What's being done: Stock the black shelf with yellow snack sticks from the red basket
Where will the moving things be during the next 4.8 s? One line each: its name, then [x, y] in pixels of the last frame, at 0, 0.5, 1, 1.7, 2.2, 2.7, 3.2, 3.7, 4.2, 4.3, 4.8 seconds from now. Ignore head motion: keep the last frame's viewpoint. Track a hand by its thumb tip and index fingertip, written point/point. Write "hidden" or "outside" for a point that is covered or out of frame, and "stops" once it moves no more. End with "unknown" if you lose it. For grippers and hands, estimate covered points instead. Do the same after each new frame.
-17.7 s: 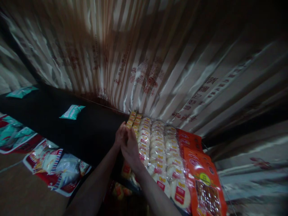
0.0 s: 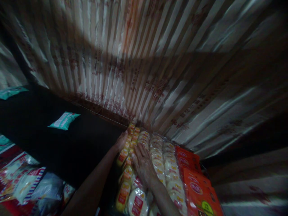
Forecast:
left hand: [127, 130]/[132, 130] [127, 129]/[131, 130] [126, 129]/[132, 132] [123, 138]/[126, 135] outside outside outside outside outside outside unknown
right hand: [133, 154]/[134, 146] [137, 155]/[137, 147] [136, 154]/[136, 147] [147, 179]/[145, 165] outside outside outside outside outside outside outside

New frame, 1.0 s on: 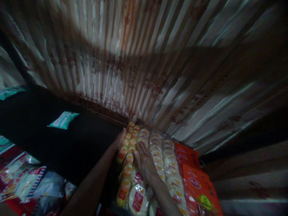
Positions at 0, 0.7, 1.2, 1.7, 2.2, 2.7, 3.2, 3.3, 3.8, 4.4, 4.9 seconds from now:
left hand: [125, 127]/[131, 130] [122, 135]/[125, 133] outside outside outside outside outside outside unknown
right hand: [135, 152]/[136, 144] [146, 175]/[145, 161] outside outside outside outside outside outside outside outside outside

